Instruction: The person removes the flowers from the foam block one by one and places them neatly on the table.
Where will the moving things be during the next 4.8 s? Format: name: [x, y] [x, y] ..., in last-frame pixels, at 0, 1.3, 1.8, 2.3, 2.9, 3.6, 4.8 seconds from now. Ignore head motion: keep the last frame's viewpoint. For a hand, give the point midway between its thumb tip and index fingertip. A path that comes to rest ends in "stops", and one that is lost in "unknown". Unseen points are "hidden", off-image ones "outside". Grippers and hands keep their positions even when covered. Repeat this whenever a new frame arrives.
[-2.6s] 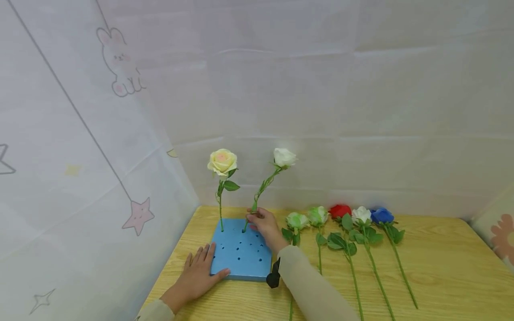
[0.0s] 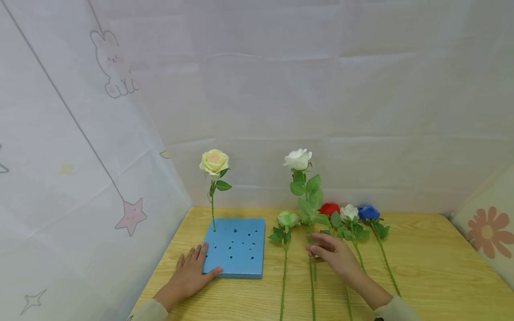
white rose with leafy stem: [307, 201] [351, 207] [370, 210] [387, 216] [403, 222] [411, 235] [407, 244]
right hand: [303, 241] [348, 245] [367, 250] [384, 255] [402, 260] [408, 267] [405, 271]

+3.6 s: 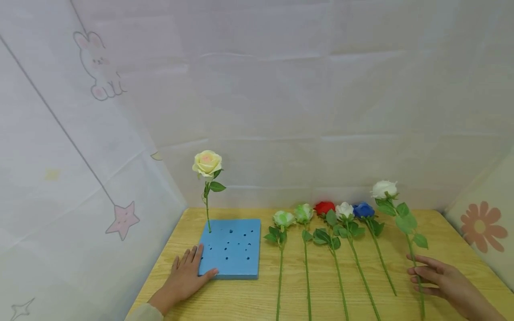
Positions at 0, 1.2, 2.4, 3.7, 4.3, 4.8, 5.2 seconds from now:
white rose with leafy stem: [406, 232] [402, 241] [404, 241] stops
right hand: [403, 263] [400, 267] [410, 263] [368, 243] [343, 236] [321, 231] [304, 228]

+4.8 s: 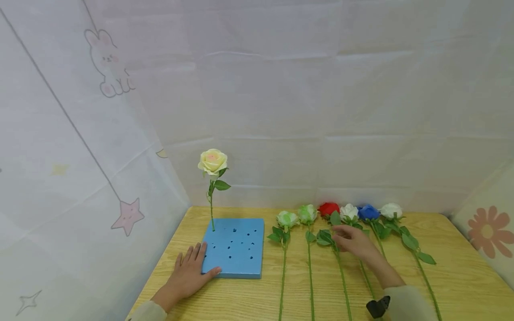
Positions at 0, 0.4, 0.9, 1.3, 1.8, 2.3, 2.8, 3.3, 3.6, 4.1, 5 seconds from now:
right hand: [324, 232] [308, 229] [290, 223] [274, 221] [254, 217] [237, 210] [220, 212] [208, 212] [204, 213] [201, 217] [202, 207]

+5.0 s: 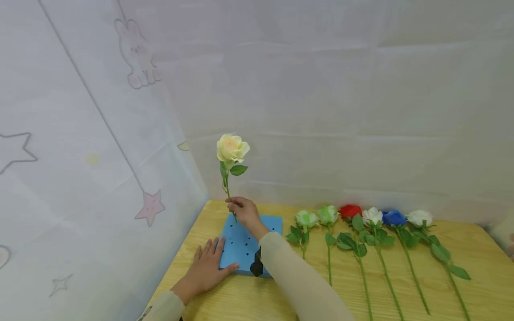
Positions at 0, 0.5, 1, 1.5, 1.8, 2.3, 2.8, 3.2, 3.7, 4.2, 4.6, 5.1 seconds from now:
pale yellow rose with leafy stem: [227, 172] [229, 170] [238, 172] [254, 179] [261, 184] [282, 187] [303, 191] [319, 194] [348, 198] [375, 202] [397, 207] [428, 214]
right hand: [221, 202] [225, 205] [234, 205] [252, 211] [261, 216] [279, 221] [299, 226] [316, 230] [343, 235] [368, 239] [392, 246] [420, 253]

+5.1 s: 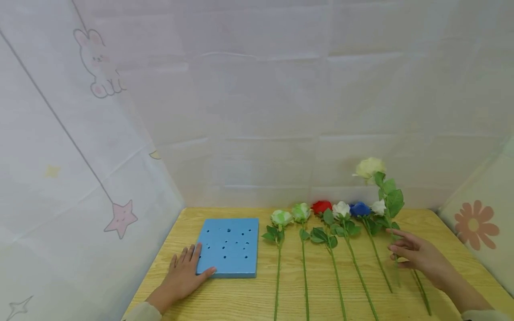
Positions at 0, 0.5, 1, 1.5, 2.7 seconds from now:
pale yellow rose with leafy stem: [385, 202] [405, 208] [419, 217] [431, 228] hidden
right hand: [381, 238] [408, 243] [419, 250] [429, 254] unknown

